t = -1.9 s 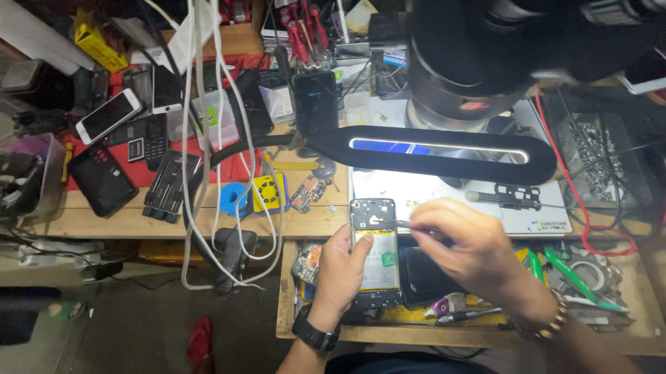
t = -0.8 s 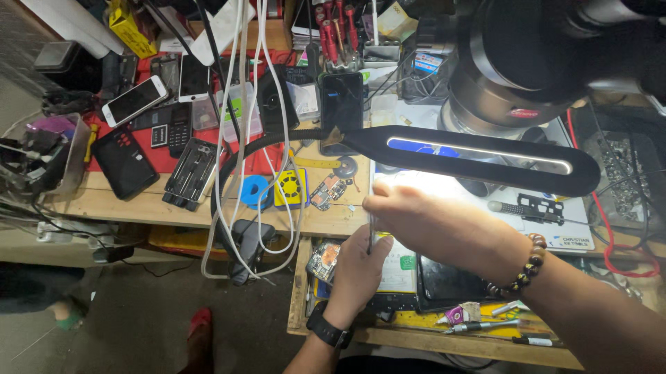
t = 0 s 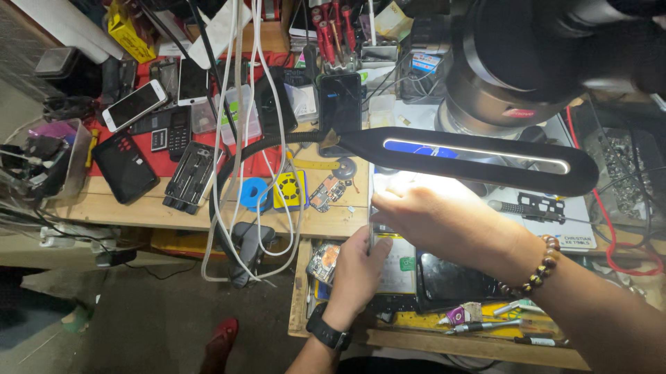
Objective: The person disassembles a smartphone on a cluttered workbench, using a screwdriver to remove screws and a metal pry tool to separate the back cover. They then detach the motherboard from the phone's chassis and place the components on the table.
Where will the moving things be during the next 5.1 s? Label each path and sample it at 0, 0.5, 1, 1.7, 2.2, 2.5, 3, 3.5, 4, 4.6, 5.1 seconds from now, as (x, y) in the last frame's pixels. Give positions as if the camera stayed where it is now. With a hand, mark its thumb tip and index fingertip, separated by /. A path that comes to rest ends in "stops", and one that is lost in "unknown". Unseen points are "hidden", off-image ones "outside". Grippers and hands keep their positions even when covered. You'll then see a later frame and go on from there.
precision screwdriver with red cap: hidden hidden (518, 237) outside (487, 240) (425, 207) (407, 205) hidden hidden hidden hidden
right hand: (392, 221)/(392, 212) (401, 229)/(390, 218) (514, 246)/(512, 235) outside (492, 251)/(494, 242) (413, 216)/(414, 203) (401, 218)/(401, 203) (391, 215)/(389, 205) (396, 219)/(393, 203) (399, 218)/(399, 203) (409, 217)/(398, 206)

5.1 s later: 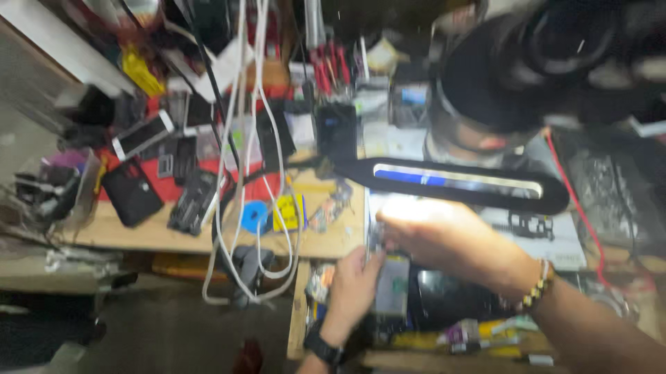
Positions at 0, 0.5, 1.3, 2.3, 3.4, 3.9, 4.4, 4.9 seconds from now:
precision screwdriver with red cap: hidden (420, 228) outside (427, 239) hidden hidden hidden (511, 250)
right hand: (398, 238)/(387, 228) (413, 239)/(410, 226) outside (419, 246)/(422, 239) (405, 235)/(392, 227) (404, 247)/(398, 226) (416, 244)/(402, 229) (507, 257)/(505, 247)

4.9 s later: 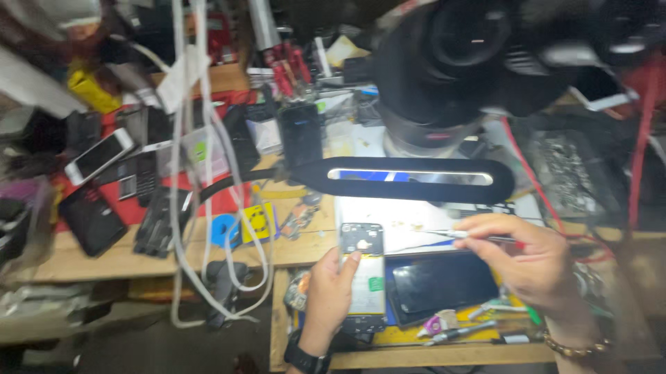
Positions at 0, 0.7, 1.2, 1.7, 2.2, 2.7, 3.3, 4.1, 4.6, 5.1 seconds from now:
precision screwdriver with red cap: (473, 237) outside (432, 239) (396, 228) hidden hidden hidden outside (653, 235) (416, 229)
right hand: (471, 244)/(467, 235) outside (424, 246)/(425, 236) (395, 240)/(390, 229) (381, 231)/(363, 210) (381, 237)/(363, 209) (389, 242)/(373, 216) outside (644, 231)/(649, 228) (406, 237)/(409, 230)

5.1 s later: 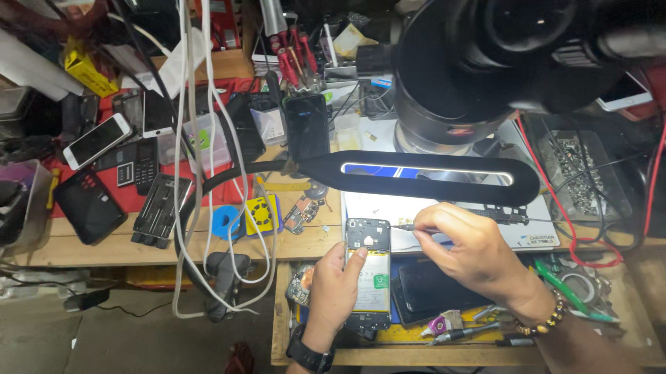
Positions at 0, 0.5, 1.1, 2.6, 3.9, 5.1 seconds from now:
precision screwdriver with red cap: (427, 229) (416, 229) (403, 220) outside (417, 224) hidden
right hand: (416, 237)/(420, 229) (413, 239)/(413, 229) (412, 234)/(390, 211) outside (407, 233)/(411, 226) (408, 232)/(383, 211)

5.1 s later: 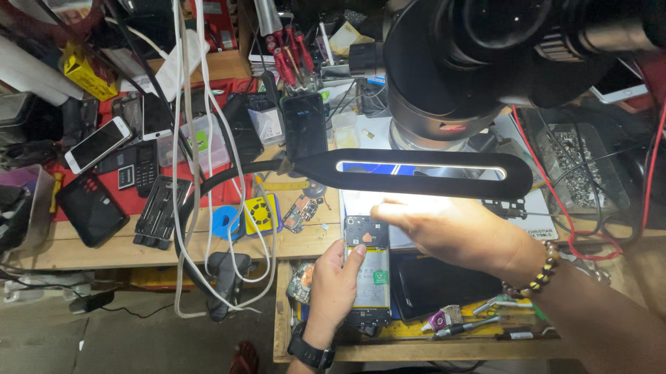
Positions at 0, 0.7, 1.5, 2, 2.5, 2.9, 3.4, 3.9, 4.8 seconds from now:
precision screwdriver with red cap: hidden hidden outside outside (598, 247) (401, 221) hidden hidden hidden
right hand: (404, 229)/(378, 208) (406, 224)/(379, 202) outside outside (605, 251)/(607, 241) (391, 229)/(393, 220) (385, 232)/(385, 219) (386, 220)/(366, 206) (385, 227)/(370, 207)

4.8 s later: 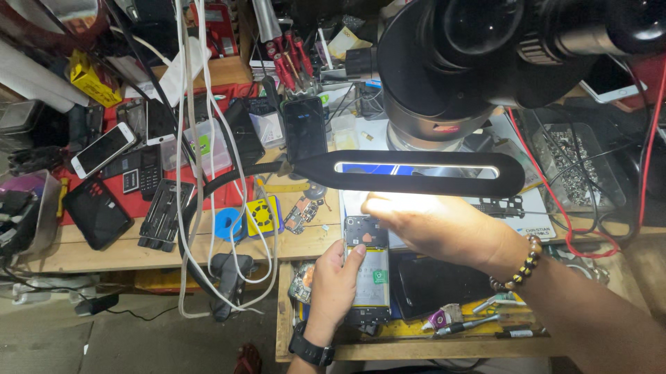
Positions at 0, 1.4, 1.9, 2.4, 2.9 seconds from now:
precision screwdriver with red cap: hidden (620, 246) (575, 287) hidden hidden
left hand: (363, 247)/(367, 244) (361, 249)/(368, 244) (365, 247)/(370, 244) (371, 257)/(371, 241) (369, 263)/(369, 247)
right hand: (380, 228)/(366, 209) (611, 253)/(609, 241) (558, 285)/(563, 273) (373, 252)/(370, 227) (360, 246)/(353, 220)

